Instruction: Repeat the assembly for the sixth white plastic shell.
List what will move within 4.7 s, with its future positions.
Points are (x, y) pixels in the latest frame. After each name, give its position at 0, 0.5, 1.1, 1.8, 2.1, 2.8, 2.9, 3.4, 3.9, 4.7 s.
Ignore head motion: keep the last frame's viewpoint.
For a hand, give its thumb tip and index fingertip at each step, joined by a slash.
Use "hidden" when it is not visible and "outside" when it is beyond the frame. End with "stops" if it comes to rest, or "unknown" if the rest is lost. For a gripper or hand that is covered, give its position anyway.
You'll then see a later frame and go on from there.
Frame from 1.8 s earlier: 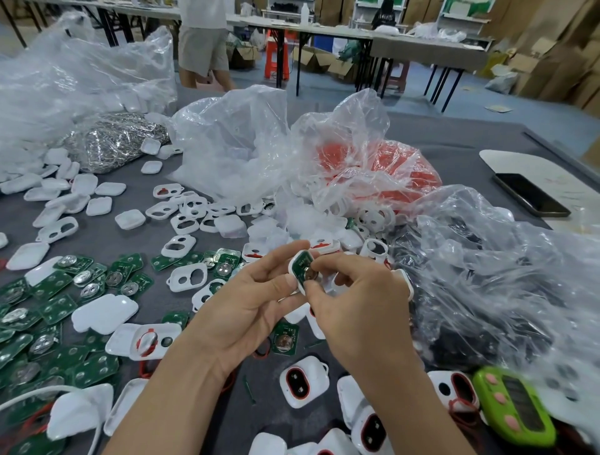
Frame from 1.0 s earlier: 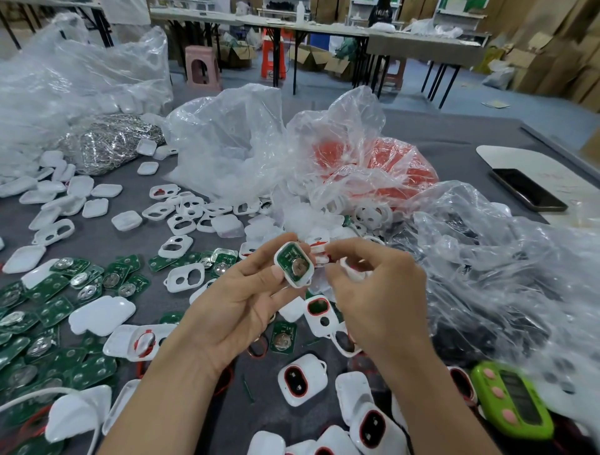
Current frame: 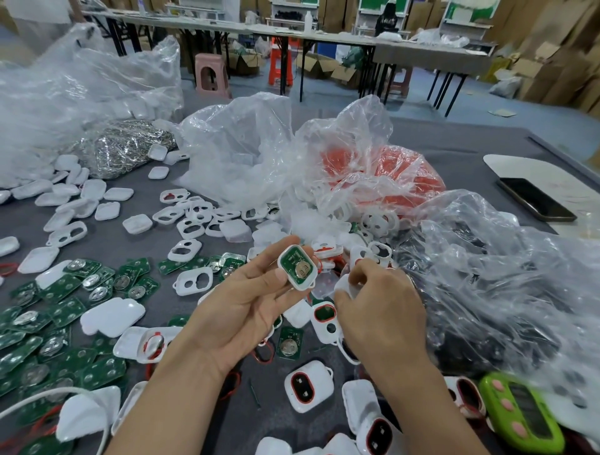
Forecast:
white shell with red-rimmed black panel and circuit board: (297, 266) (298, 267) (306, 275) (311, 276) (321, 279) (321, 285) (320, 286) (319, 269) (320, 274) (310, 295)
white plastic back cover: (345, 286) (346, 290) (319, 277) (317, 275) (322, 278) (321, 284) (320, 285) (319, 267) (320, 272) (310, 294)
left hand: (290, 274)/(304, 243) (290, 274)/(306, 242) (306, 283)/(317, 251) (312, 288)/(318, 250) (321, 286)/(321, 250) (311, 276)/(316, 268) (309, 276)/(314, 269) (323, 269)/(313, 291) (328, 277)/(297, 316) (318, 269)/(280, 312)
right hand: (337, 282)/(347, 279) (353, 295)/(341, 270) (325, 270)/(316, 257) (324, 267)/(316, 263) (326, 267)/(322, 265) (323, 277)/(321, 272) (322, 278)/(321, 273) (327, 266)/(319, 266) (327, 277)/(317, 265) (315, 282)/(308, 278)

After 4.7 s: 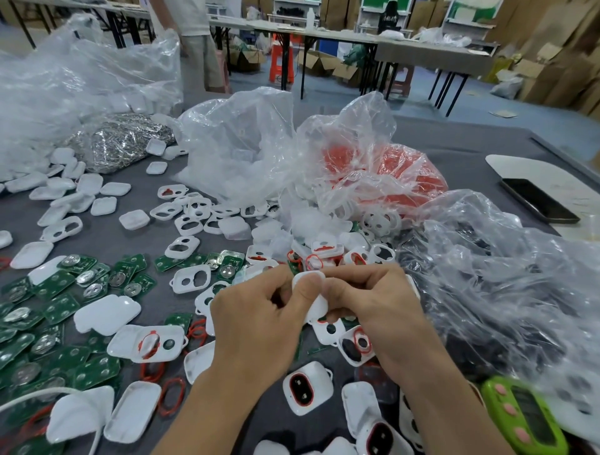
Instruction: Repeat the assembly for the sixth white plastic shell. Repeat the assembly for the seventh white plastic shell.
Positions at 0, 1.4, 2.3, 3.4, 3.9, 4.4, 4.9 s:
white shell with red-rimmed black panel and circuit board: (310, 295) (329, 284) (308, 291) (328, 372) (309, 423) stops
left hand: (319, 268)/(280, 311) (316, 277)/(323, 257) (314, 273)/(306, 271) (253, 268)/(274, 257) (250, 297)/(256, 262) (255, 279)/(242, 246) (260, 279)/(251, 250)
right hand: (315, 282)/(308, 277) (328, 279)/(314, 274) (313, 310)/(297, 276) (335, 378)/(313, 363) (350, 326)/(324, 305) (307, 257)/(292, 234) (292, 224)/(292, 210)

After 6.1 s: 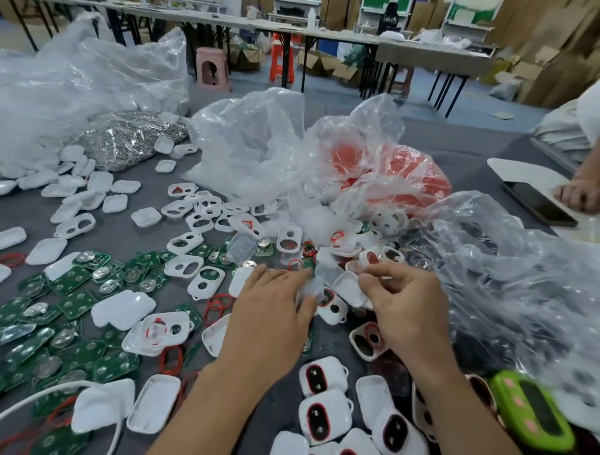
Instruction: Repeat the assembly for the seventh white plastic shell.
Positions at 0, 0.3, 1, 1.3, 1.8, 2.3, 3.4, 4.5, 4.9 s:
white front shell with red-rimmed opening: (329, 306) (329, 306) (356, 283) (316, 262) (254, 239) (290, 257) (300, 262) (345, 297) (348, 298)
clear plastic bag of black parts: (511, 286) (511, 286) (511, 286) (511, 286) (511, 286) (511, 286) (511, 286) (557, 290) (557, 288)
left hand: (314, 292)/(312, 265) (289, 274)/(291, 263) (287, 269)/(289, 247) (308, 255)/(310, 239) (242, 230)/(253, 225) (284, 251)/(293, 233) (297, 251)/(307, 237) (345, 311)/(356, 286) (352, 315)/(356, 283)
right hand: (359, 274)/(359, 273) (364, 275)/(358, 265) (337, 257)/(343, 281) (317, 244)/(311, 254) (331, 233)/(324, 231) (344, 234)/(339, 232) (353, 276)/(350, 270) (515, 249)/(504, 240) (492, 289)/(491, 289)

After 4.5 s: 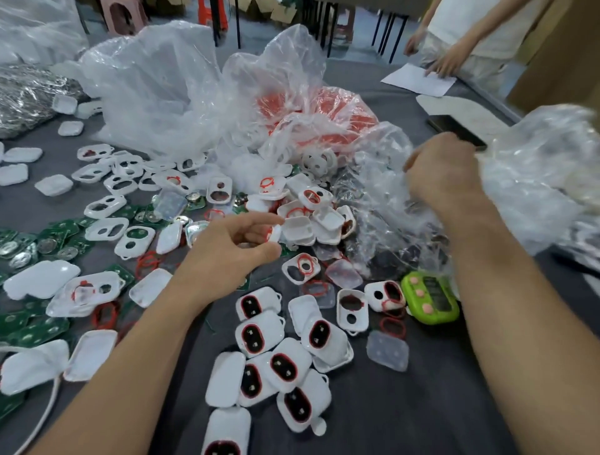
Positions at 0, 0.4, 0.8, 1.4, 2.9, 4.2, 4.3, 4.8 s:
white front shell with red-rimmed opening: (274, 234) (274, 232) (273, 232) (265, 226) (266, 228) (263, 212) (260, 209) (222, 218)
black oval button panel: hidden hidden hidden (267, 224) (268, 222) hidden hidden (217, 208)
clear plastic bag of black parts: (455, 202) (454, 200) (453, 197) (435, 192) stops
left hand: (276, 247)/(282, 222) (278, 247)/(282, 219) (279, 247)/(282, 221) (281, 243)/(267, 203) (266, 226)/(269, 212) (267, 224)/(263, 189) (269, 214)/(266, 191) (229, 213)/(234, 201)
right hand: (422, 171)/(415, 165) (407, 210)/(406, 210) (405, 192)/(398, 190) (271, 227)/(272, 222) (271, 224)/(269, 226) (279, 219)/(267, 214) (281, 223)/(264, 215) (302, 221)/(292, 217)

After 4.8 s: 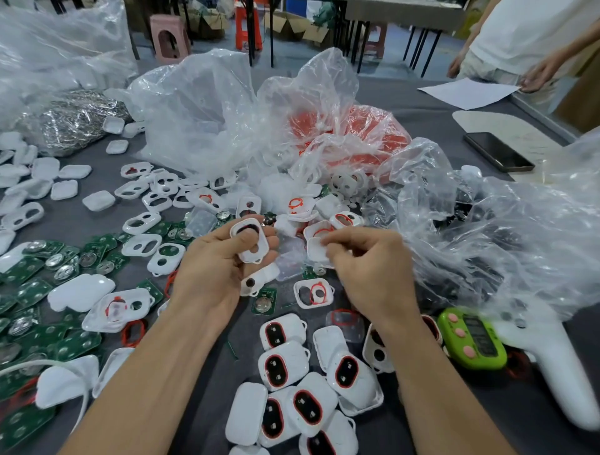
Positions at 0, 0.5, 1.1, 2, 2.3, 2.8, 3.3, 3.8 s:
white front shell with red-rimmed opening: (249, 240) (252, 246) (262, 242) (281, 240) (279, 240) (239, 220) (266, 234) (269, 236)
black oval button panel: (246, 230) (251, 237) (260, 233) (277, 232) (275, 231) (234, 213) (262, 227) (265, 227)
green circuit board with coin cell: (314, 270) (314, 270) (316, 265) (319, 235) (314, 252) (284, 292) stops
left hand: (256, 235)/(262, 224) (244, 228)/(273, 218) (252, 224)/(266, 215) (278, 235)/(287, 210) (277, 234)/(286, 211) (225, 209)/(242, 199) (255, 223)/(268, 212) (261, 224)/(272, 212)
right hand: (331, 246)/(320, 242) (329, 258)/(313, 241) (323, 259)/(323, 252) (316, 248)/(327, 235) (318, 258)/(315, 239) (348, 245)/(340, 235) (462, 179)/(441, 174) (367, 192)/(363, 195)

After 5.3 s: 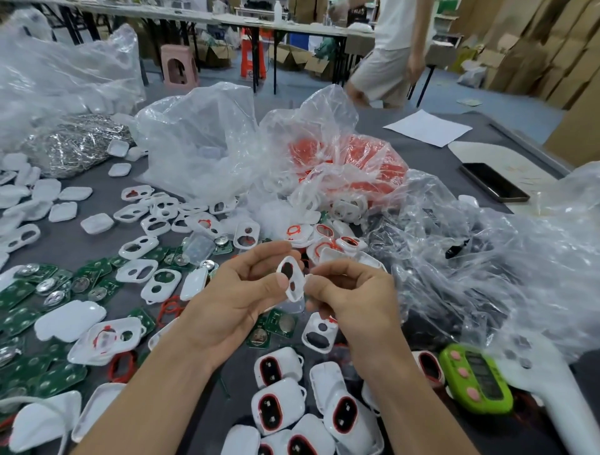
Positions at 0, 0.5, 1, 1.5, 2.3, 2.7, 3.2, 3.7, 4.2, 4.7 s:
white front shell with red-rimmed opening: (292, 279) (295, 278) (295, 277) (295, 275) (298, 278) (300, 277) (303, 273) (294, 266) (290, 264) (303, 274)
left hand: (298, 287)/(294, 249) (290, 293)/(295, 250) (291, 293)/(294, 250) (294, 291)/(300, 253) (298, 278)/(310, 246) (304, 283)/(311, 248) (298, 287)/(311, 251) (294, 279)/(302, 242) (290, 282)/(296, 241) (297, 292)/(308, 253)
right hand: (304, 285)/(308, 277) (299, 278)/(305, 269) (301, 272)/(305, 270) (300, 270)/(297, 271) (302, 281)/(297, 290) (300, 278)/(301, 293) (303, 270)/(303, 296) (294, 264)/(288, 282) (285, 277)/(279, 284) (293, 276)/(296, 290)

